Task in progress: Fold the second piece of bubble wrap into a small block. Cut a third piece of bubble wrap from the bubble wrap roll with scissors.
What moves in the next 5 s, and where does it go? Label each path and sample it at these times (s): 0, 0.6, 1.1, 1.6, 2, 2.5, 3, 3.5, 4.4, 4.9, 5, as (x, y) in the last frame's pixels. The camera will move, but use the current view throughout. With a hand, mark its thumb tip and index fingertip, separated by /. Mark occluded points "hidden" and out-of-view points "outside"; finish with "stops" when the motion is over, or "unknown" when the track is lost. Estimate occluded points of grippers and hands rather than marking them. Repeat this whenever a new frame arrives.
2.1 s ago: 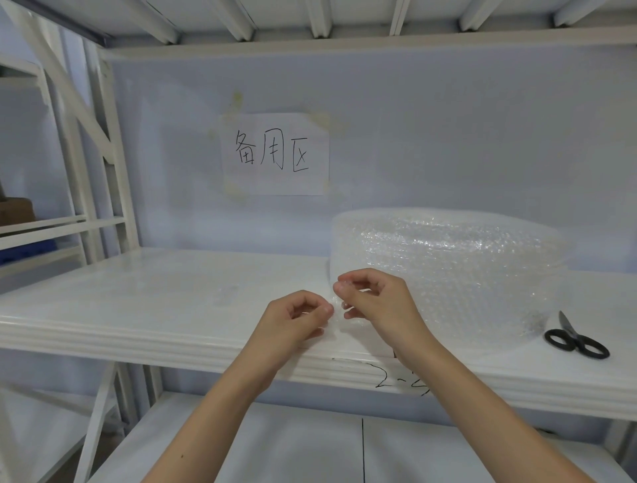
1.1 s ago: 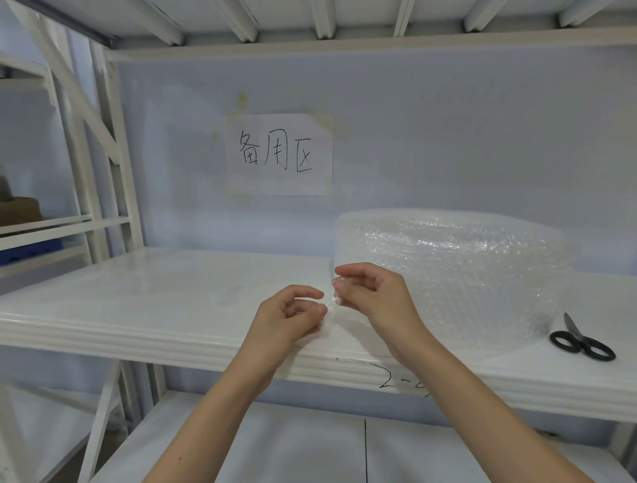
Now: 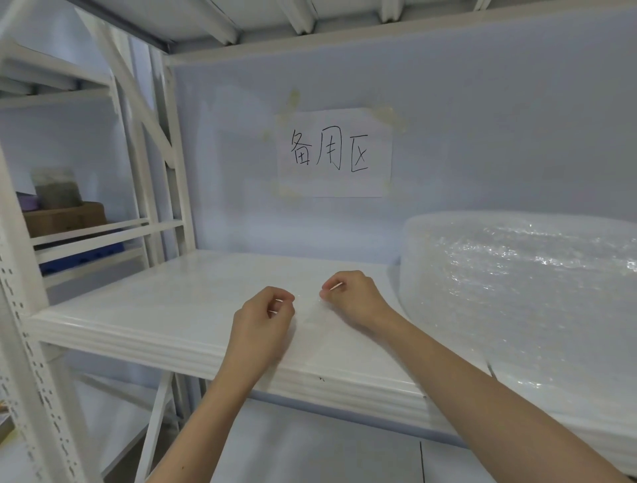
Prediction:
left hand: (283, 303)/(297, 300) (378, 311)/(394, 310) (550, 369)/(544, 376) (601, 386)/(606, 412) (584, 400)/(598, 414) (583, 411)/(593, 419) (587, 411)/(597, 422) (586, 423)/(587, 431) (596, 358)/(590, 388) (611, 386)/(622, 413) (620, 394)/(635, 422)
right hand: (324, 289)/(324, 292) (477, 350)/(488, 384) outside outside outside outside outside outside outside outside outside

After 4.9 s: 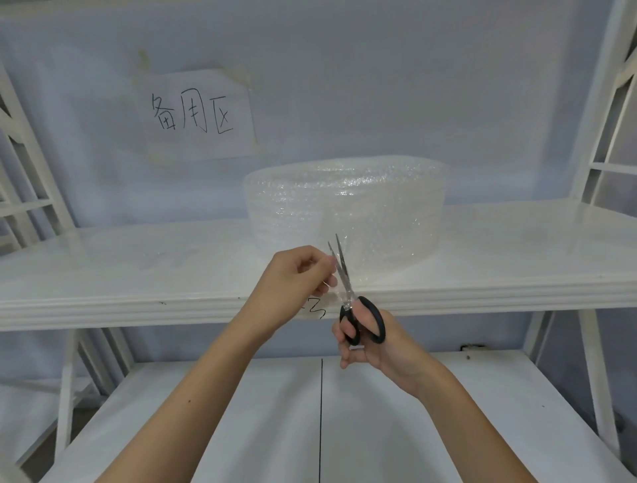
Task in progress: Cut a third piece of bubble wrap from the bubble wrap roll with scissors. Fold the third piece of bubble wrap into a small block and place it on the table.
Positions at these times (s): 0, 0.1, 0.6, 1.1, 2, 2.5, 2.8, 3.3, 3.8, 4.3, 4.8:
black-handled scissors: (351, 298) (352, 294) (350, 280) (349, 267) (339, 246) (335, 227) (415, 194) (443, 235) (444, 247) (444, 258) (444, 258)
narrow bubble wrap strip: hidden hidden (336, 292) (340, 291) (325, 287) (323, 299) (297, 272) (294, 256) (277, 255) (235, 244) (223, 239)
left hand: (330, 258)/(335, 273) (334, 262)/(339, 276) (334, 266)/(339, 280) (338, 274)/(340, 291) (320, 278)/(322, 294) (322, 291)/(323, 309) (295, 268)/(303, 277) (292, 265)/(297, 255) (272, 263)/(278, 252) (228, 234)/(235, 226) (212, 225)/(219, 217)
right hand: (345, 301)/(354, 337) (344, 297)/(352, 334) (345, 286)/(338, 317) (339, 272)/(341, 308) (322, 254)/(345, 283) (316, 232)/(337, 266) (385, 198)/(380, 218) (439, 238)/(457, 266) (411, 216)/(424, 238) (239, 239)/(236, 238) (226, 238)/(222, 239)

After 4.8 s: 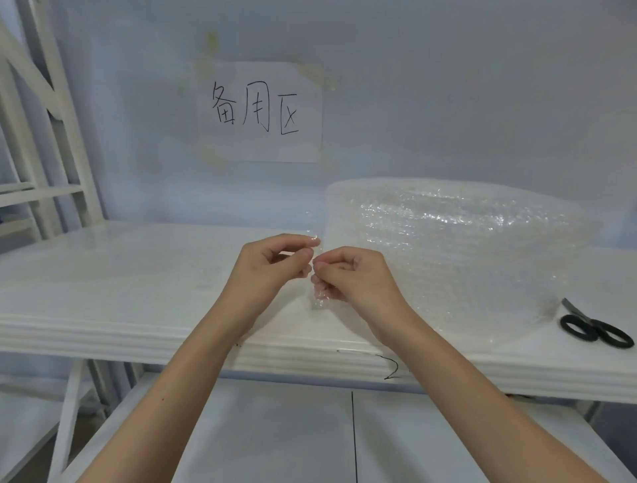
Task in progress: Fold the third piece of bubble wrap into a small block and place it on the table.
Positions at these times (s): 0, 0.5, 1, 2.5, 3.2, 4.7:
narrow bubble wrap strip: (317, 269) (303, 276) (303, 276) (291, 243) (293, 248) (242, 273)
left hand: (306, 251)/(316, 241) (295, 260)/(304, 248) (290, 262)/(306, 249) (292, 256)/(290, 257) (291, 255)/(288, 251) (194, 236)/(205, 236)
right hand: (319, 268)/(312, 269) (306, 249)/(292, 261) (298, 263)/(291, 262) (292, 229)/(291, 225) (292, 231)/(291, 227) (267, 261)/(273, 264)

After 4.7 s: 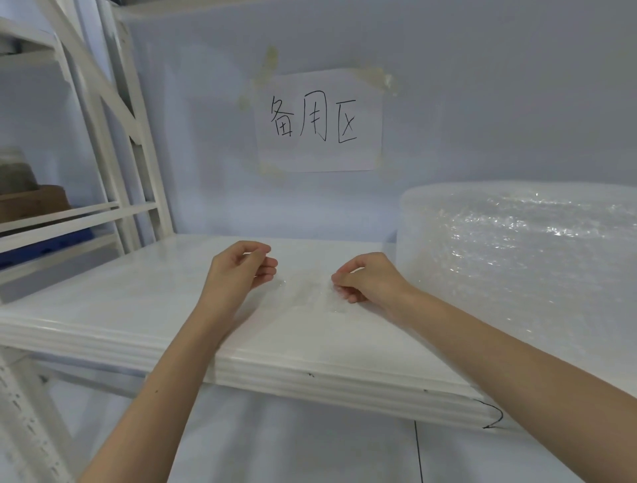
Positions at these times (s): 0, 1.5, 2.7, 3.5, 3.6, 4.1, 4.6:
left hand: (259, 253)/(270, 253) (272, 281)/(279, 274) (282, 274)/(286, 267) (302, 290)/(315, 290) (303, 290)/(317, 291) (297, 284)/(311, 284) (292, 277)/(310, 275)
right hand: (332, 278)/(337, 281) (329, 310)/(330, 287) (322, 299)/(317, 277) (324, 304)/(316, 295) (323, 304)/(318, 301) (323, 299)/(316, 282) (324, 293)/(315, 275)

